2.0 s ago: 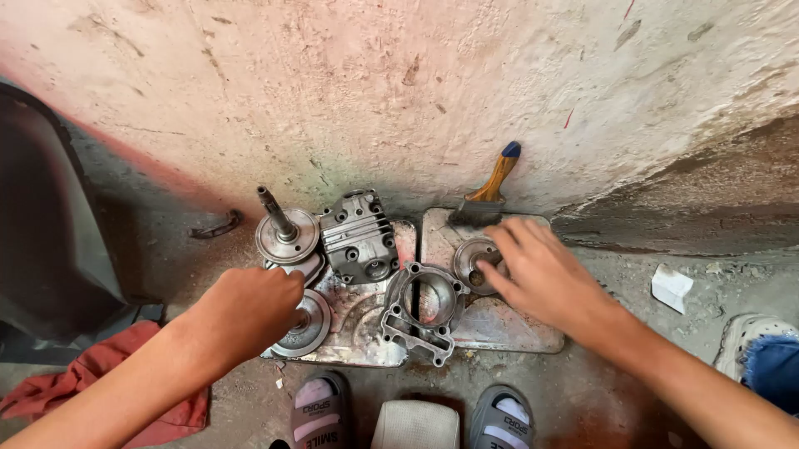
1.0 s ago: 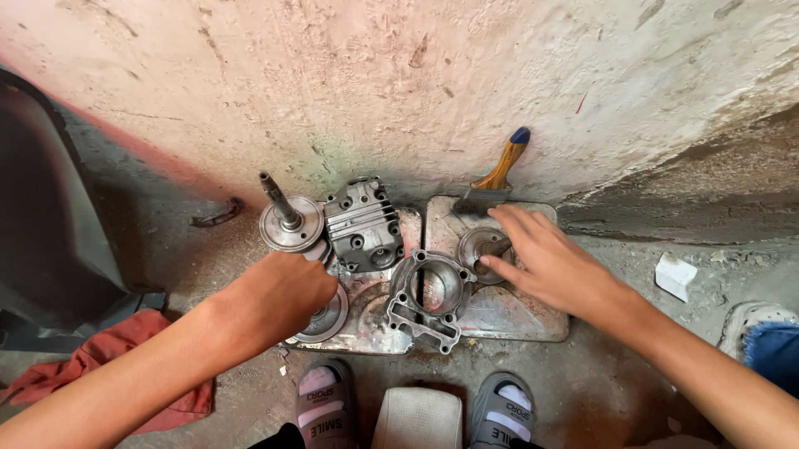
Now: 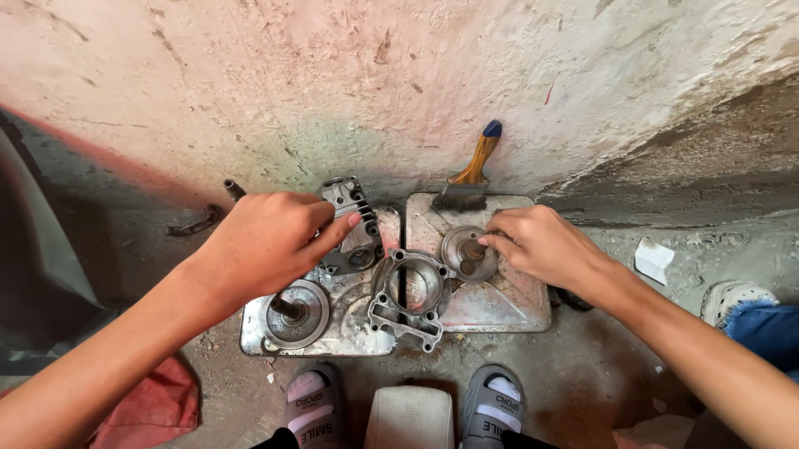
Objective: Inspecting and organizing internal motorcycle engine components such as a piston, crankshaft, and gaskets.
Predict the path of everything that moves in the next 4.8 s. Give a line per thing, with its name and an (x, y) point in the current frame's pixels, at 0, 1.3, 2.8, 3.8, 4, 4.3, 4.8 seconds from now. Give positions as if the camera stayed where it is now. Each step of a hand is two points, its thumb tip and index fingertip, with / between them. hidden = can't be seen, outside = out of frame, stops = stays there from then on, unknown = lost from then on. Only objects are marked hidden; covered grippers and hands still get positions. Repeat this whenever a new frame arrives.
metal pulley disc with short hub: (469, 253) (411, 270) (426, 273) stops
piece of sandpaper: hidden (501, 215) (502, 210) (475, 269) (479, 283) stops
left hand: (352, 225)/(309, 240) (415, 262)/(428, 230) (441, 283)/(417, 267) (439, 278)/(421, 264) (437, 278)/(418, 264) (440, 278)/(422, 265) (452, 276)/(425, 262)
right hand: (484, 242)/(491, 234) (423, 279)/(428, 265) (507, 226)/(505, 196) (453, 274)/(466, 268) (456, 286)/(467, 280) (455, 285)/(473, 281) (456, 274)/(475, 275)

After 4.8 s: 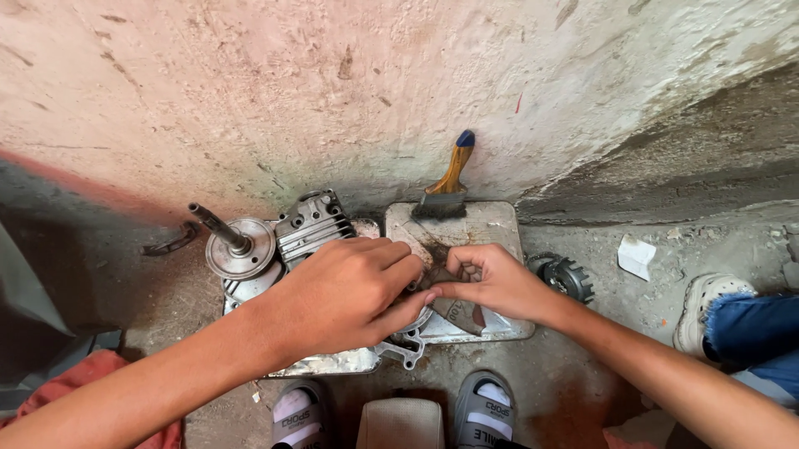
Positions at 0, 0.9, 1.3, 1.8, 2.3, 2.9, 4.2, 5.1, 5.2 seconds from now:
piece of sandpaper: (458, 306) (448, 309) (453, 316) (447, 324) (450, 291) (447, 300) (442, 318) stops
right hand: (436, 292)/(455, 292) (434, 297)/(466, 294) (434, 298)/(460, 299) (429, 307)/(442, 308) (440, 274)/(438, 281) (433, 282)/(435, 288) (431, 307)/(453, 301) (429, 298)/(433, 301) (427, 302)/(433, 303)

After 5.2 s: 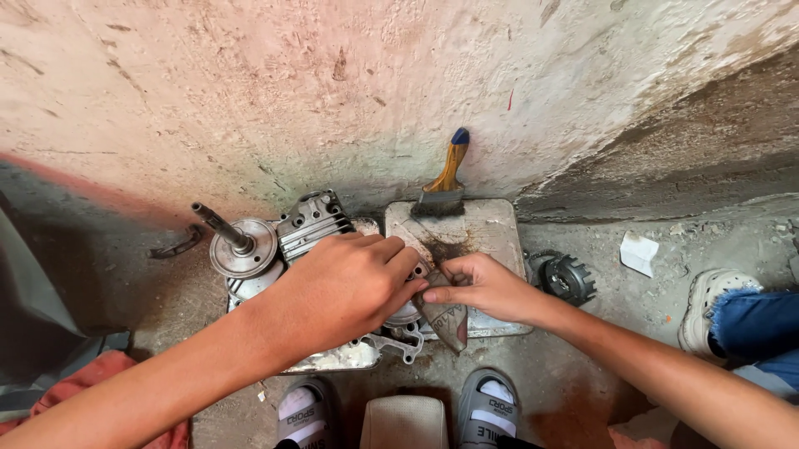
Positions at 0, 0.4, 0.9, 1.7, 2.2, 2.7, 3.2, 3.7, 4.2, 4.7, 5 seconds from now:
piece of sandpaper: (444, 313) (438, 319) (437, 319) (440, 314) (444, 304) (449, 303) (458, 292) (451, 310) (449, 310) (458, 298) (455, 302)
right hand: (429, 299)/(435, 301) (427, 296)/(421, 307) (424, 299)/(421, 297) (427, 297)/(430, 300) (433, 288)/(446, 295) (437, 292)/(446, 285) (438, 281)/(451, 273) (432, 299)/(450, 289) (430, 303)/(451, 293) (437, 286)/(459, 278) (433, 291)/(452, 285)

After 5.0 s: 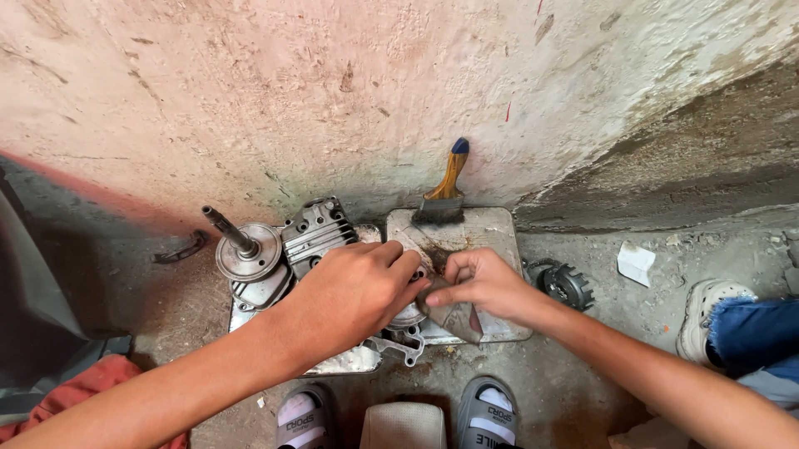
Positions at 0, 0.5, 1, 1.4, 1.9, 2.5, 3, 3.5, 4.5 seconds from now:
piece of sandpaper: (454, 311) (456, 307) (453, 309) (459, 292) (448, 321) (452, 311) (448, 305) (436, 304) (451, 337)
right hand: (434, 300)/(452, 293) (436, 296)/(456, 290) (433, 298)/(452, 291) (445, 278)/(463, 275) (428, 311)/(445, 303) (433, 297)/(455, 291) (427, 300)/(439, 268) (431, 312)/(429, 296) (440, 342)/(425, 313)

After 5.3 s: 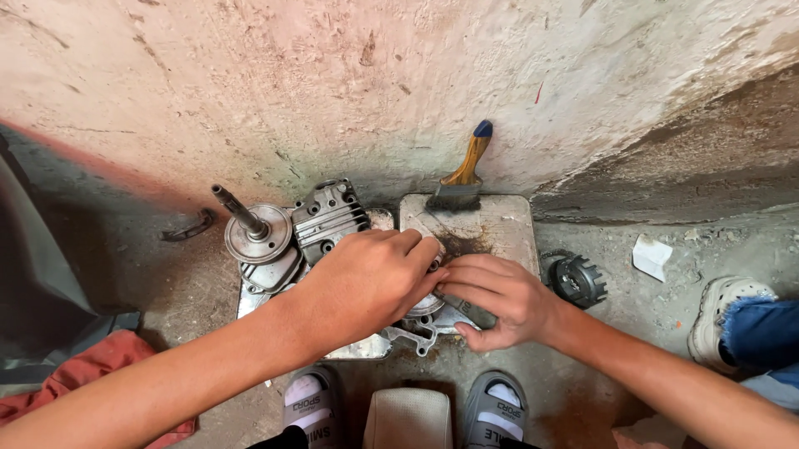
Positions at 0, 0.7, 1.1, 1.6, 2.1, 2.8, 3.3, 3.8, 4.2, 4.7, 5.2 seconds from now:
piece of sandpaper: (469, 311) (470, 314) (470, 306) (466, 332) (469, 316) (467, 323) (472, 319) (479, 319) (484, 318) (463, 294) (444, 271)
left hand: (442, 279)/(416, 270) (441, 280)/(416, 270) (441, 280)/(416, 270) (441, 278)/(413, 268) (440, 280)/(415, 270) (449, 279)/(414, 265) (438, 269)/(411, 265) (440, 276)/(419, 268) (437, 277)/(416, 267) (429, 280)/(408, 272) (413, 291)/(406, 280)
right hand: (462, 323)/(448, 286) (458, 322)/(448, 287) (458, 320)/(448, 282) (462, 351)/(439, 309) (464, 327)/(446, 294) (461, 327)/(445, 299) (468, 312)/(444, 292) (471, 318)/(445, 292) (476, 307)/(451, 286) (465, 319)/(440, 297) (465, 311)/(437, 292)

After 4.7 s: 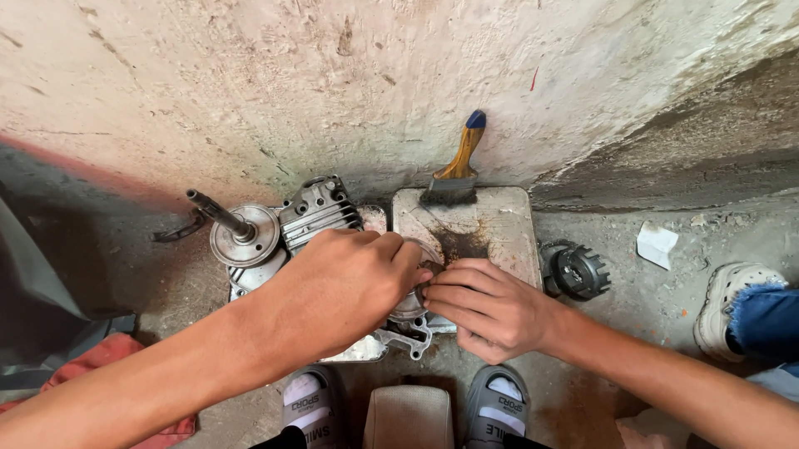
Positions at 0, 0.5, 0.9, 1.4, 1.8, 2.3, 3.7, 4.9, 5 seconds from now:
piece of sandpaper: (457, 295) (436, 271) hidden hidden hidden hidden hidden (461, 349) hidden
left hand: (416, 285)/(394, 276) (400, 296)/(393, 284) (393, 293)/(397, 279) (396, 295)/(400, 278) (395, 291)/(397, 277) (419, 291)/(397, 281) (422, 290)/(393, 278) stops
right hand: (460, 320)/(432, 299) (460, 313)/(430, 294) (461, 305)/(434, 288) (457, 312)/(431, 302) (448, 327)/(423, 309) (458, 295)/(435, 289) (456, 305)/(429, 292) (449, 334)/(423, 323) (454, 317)/(429, 310)

